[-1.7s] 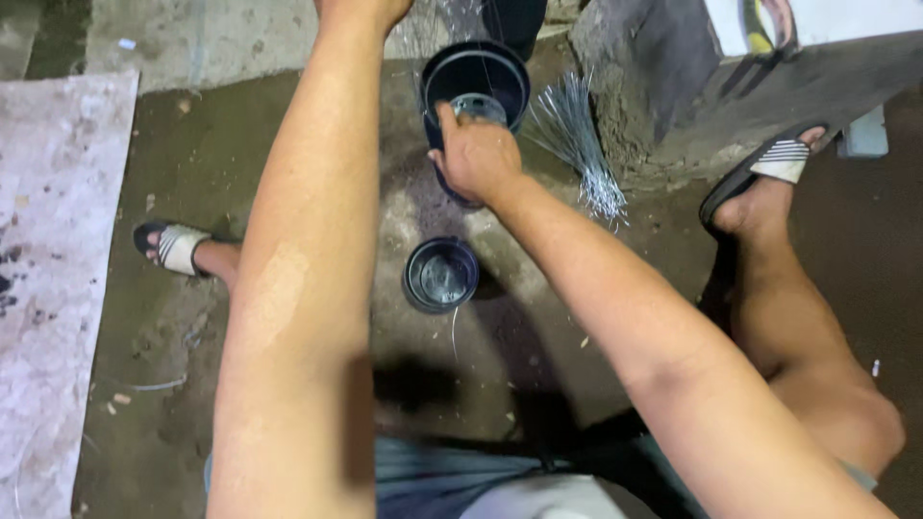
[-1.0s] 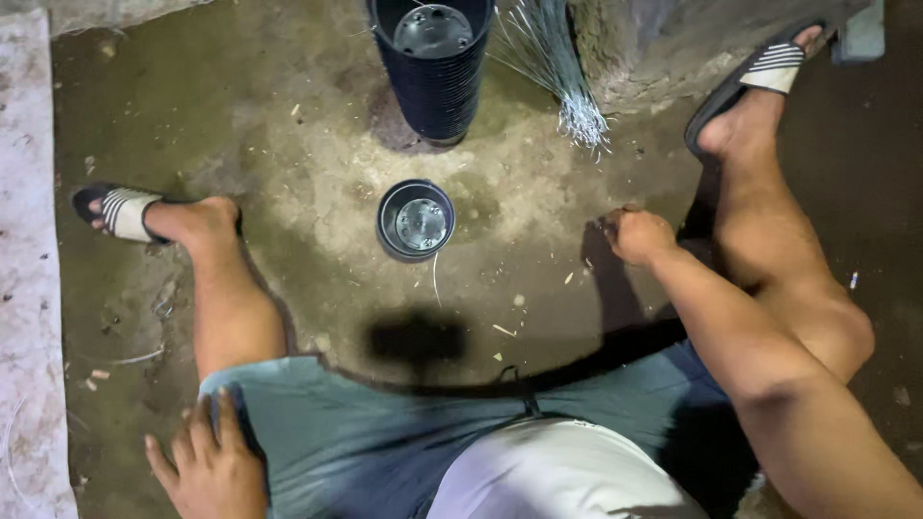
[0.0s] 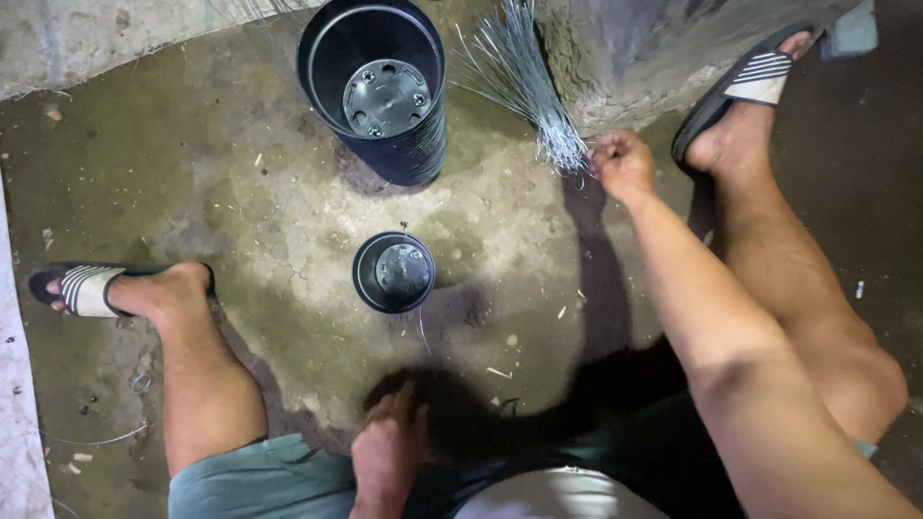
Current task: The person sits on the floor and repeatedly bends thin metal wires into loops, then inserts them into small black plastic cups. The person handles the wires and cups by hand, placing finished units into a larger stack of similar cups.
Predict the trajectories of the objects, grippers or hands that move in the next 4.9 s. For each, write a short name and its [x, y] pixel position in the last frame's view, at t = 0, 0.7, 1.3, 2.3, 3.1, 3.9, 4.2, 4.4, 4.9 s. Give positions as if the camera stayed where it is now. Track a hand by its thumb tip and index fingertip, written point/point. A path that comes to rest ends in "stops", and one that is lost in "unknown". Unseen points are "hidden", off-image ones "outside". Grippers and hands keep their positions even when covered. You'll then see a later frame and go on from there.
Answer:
thin wire hanger with loop: hidden [441, 337] [379, 373] [435, 416] [402, 470] [477, 361] [453, 372] [444, 391] [432, 367]
left hand: [423, 407]/[409, 381] [490, 395]/[493, 373] [312, 361]/[324, 339] [463, 403]/[469, 387] [486, 422]/[484, 403] [478, 376]/[473, 355] [459, 376]/[460, 362] [478, 388]/[480, 375] [391, 363]/[383, 338]
right hand: [595, 153]/[597, 145] [508, 398]/[511, 409] [478, 424]/[483, 428] [533, 404]/[508, 366] [510, 420]/[511, 405] [544, 280]/[544, 273] [556, 314]/[558, 283] [509, 385]/[497, 357] [504, 382]/[498, 373]

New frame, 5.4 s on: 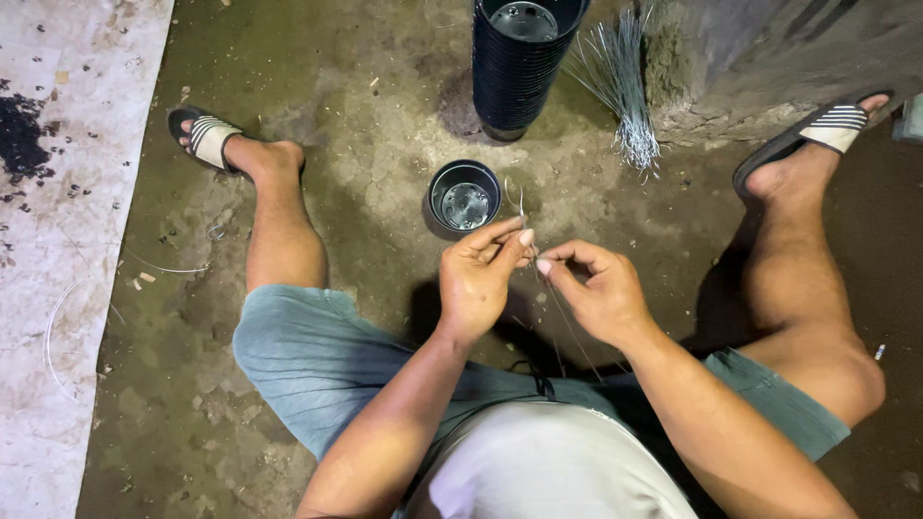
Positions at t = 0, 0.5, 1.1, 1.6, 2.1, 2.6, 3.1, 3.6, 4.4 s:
thin wire hanger with loop: [539, 267] [532, 242] [508, 236] [508, 231] [504, 225] [513, 225] [494, 259] [504, 239] [655, 204]
left hand: [525, 238]/[524, 220] [520, 221]/[527, 207] [483, 189]/[488, 178] [475, 195]/[482, 184] [472, 200]/[476, 187] [480, 206]/[485, 193] [488, 207]/[503, 193] [467, 195]/[471, 182] [457, 217]/[456, 207]
right hand: [544, 268]/[542, 260] [554, 251]/[556, 246] [551, 279]/[550, 274] [580, 263]/[573, 253] [569, 269]/[566, 268] [593, 264]/[590, 268] [582, 245]/[580, 246] [581, 338]/[577, 318] [628, 323]/[626, 316]

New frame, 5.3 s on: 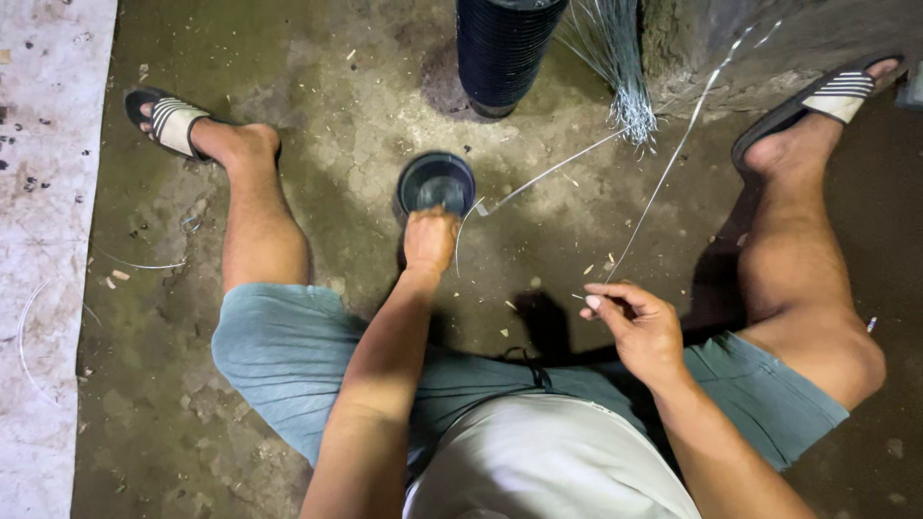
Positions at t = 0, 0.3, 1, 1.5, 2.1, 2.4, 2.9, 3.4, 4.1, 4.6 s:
small black plastic pot: [436, 187] [440, 204] [440, 199] [529, 285] [504, 284] [494, 288] [503, 301] [511, 307] [522, 338] [526, 342]
thin wire hanger with loop: [675, 151] [679, 152] [674, 138] [613, 56] [546, 89] [509, 137] [459, 166] [430, 209] [463, 203] [485, 191]
left hand: [457, 222]/[455, 222] [459, 237]/[458, 234] [448, 220]/[447, 217] [493, 276]/[498, 268] [504, 300]/[506, 290] [507, 311]/[509, 302] [516, 320]/[520, 311] [526, 322]/[530, 311] [528, 333]/[530, 317] [538, 328]/[537, 320]
right hand: [595, 301]/[589, 289] [597, 306]/[591, 294] [592, 297]/[586, 286] [564, 272]/[563, 257] [552, 284]/[550, 267] [549, 296]/[544, 277] [554, 293]/[549, 275] [556, 291]/[555, 274] [545, 324]/[550, 320] [541, 335]/[545, 328]

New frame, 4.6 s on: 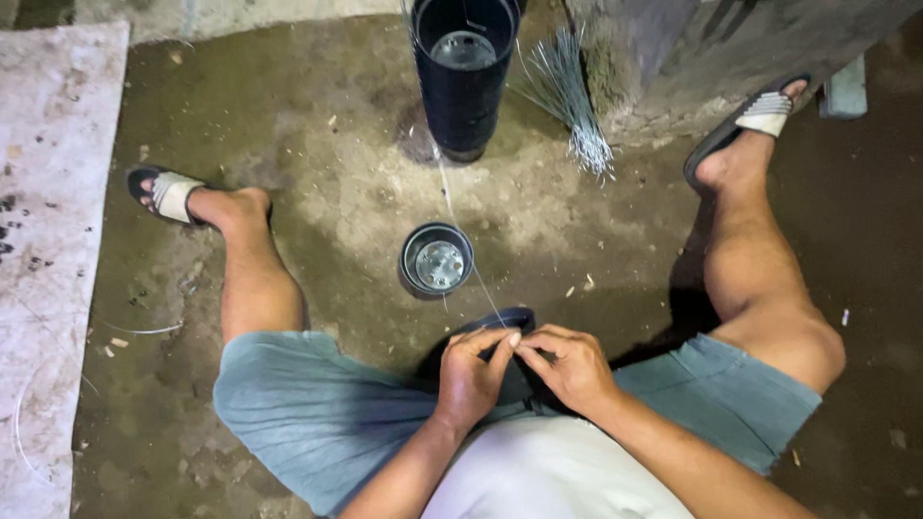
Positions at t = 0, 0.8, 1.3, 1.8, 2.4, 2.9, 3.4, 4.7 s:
small black plastic pot: [498, 346] [505, 344] [498, 340] [506, 345] [514, 357] [510, 370] [507, 375] [498, 369]
thin wire hanger with loop: [454, 223] [466, 270] [504, 210] [480, 201] [516, 198] [513, 204] [496, 204] [466, 185]
left hand: [516, 342]/[515, 335] [515, 357]/[519, 351] [513, 338]/[508, 331] [513, 315]/[516, 319] [521, 310]/[516, 307] [517, 321]/[517, 319] [514, 325]/[511, 325] [462, 291]/[463, 290]
right hand: [519, 349]/[523, 342] [524, 357]/[528, 349] [525, 343]/[522, 330] [520, 323]/[520, 324] [523, 328]/[533, 328] [528, 346]/[528, 339] [523, 360]/[526, 356] [573, 271]/[572, 267]

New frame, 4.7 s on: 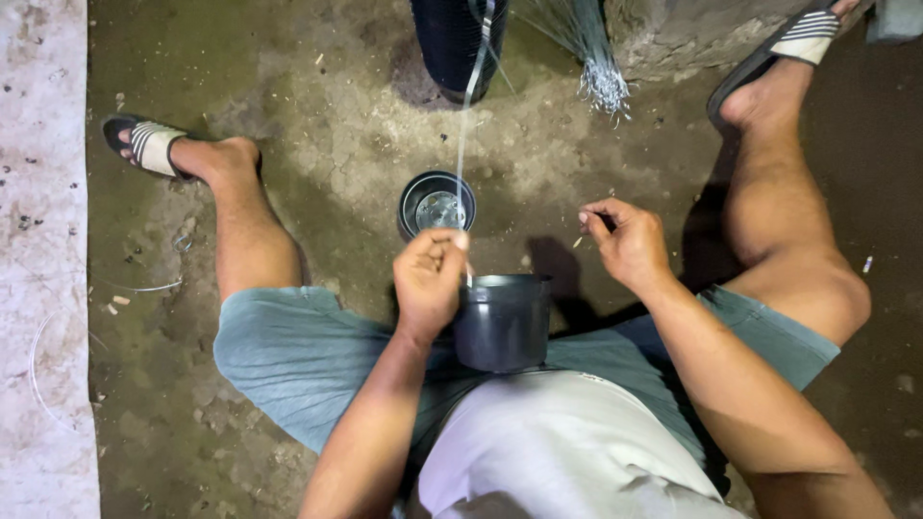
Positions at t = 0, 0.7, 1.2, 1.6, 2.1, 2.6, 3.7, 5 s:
small black plastic pot: [502, 321] [508, 304] [520, 288] [519, 271] [516, 275] [511, 275] [497, 282] [480, 283]
thin wire hanger with loop: [466, 123] [430, 144] [444, 146] [389, 197] [405, 181] [398, 187] [392, 204] [423, 168]
left hand: [463, 240]/[465, 239] [443, 241]/[437, 227] [511, 279]/[511, 266] [498, 267]/[499, 259] [499, 271]/[501, 264] [502, 272]/[500, 263] [507, 275]/[507, 268] [507, 261]/[506, 252]
right hand: [584, 217]/[582, 212] [548, 213]/[545, 216] [539, 219]/[539, 211] [535, 248]/[530, 236] [529, 253]/[526, 247] [529, 255]/[528, 250] [523, 259]/[525, 254] [471, 371]/[443, 305]

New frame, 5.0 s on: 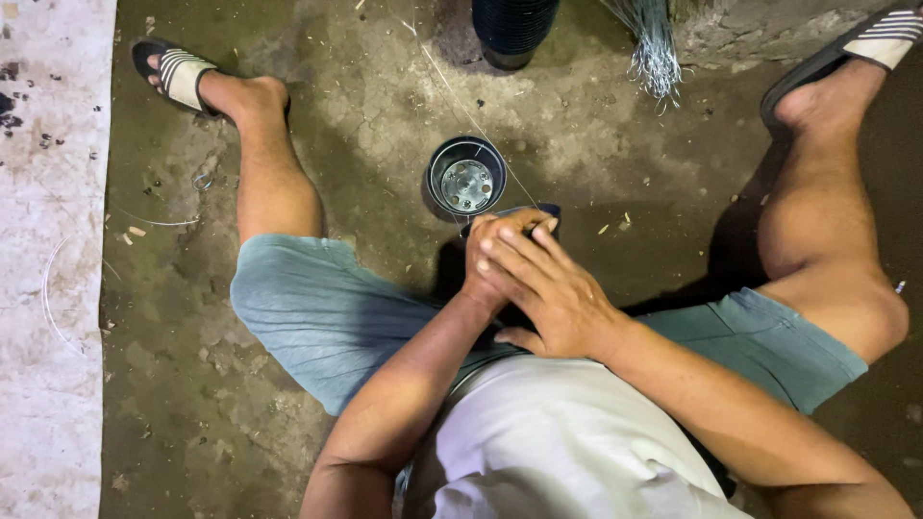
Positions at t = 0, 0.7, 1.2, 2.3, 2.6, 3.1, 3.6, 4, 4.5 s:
small black plastic pot: [516, 252] [539, 258] [526, 242] [530, 244] [534, 238] [538, 255] [537, 251] [537, 257] [535, 280]
thin wire hanger with loop: [473, 123] [460, 107] [496, 113] [493, 114] [476, 136] [509, 112] [500, 120] [493, 143] [491, 127]
left hand: [548, 232]/[547, 223] [551, 233]/[548, 227] [552, 252]/[554, 242] [551, 253]/[558, 240] [545, 260]/[547, 234] [546, 252]/[531, 231] [551, 258]/[546, 228] [549, 240]/[552, 241] [549, 243]/[545, 240]
right hand: [500, 339]/[483, 268] [561, 245]/[561, 216] [559, 254]/[566, 242] [557, 258]/[563, 251] [554, 259]/[562, 250] [561, 261]/[559, 243] [557, 250]/[555, 250] [559, 254]/[560, 245] [554, 266]/[562, 264]

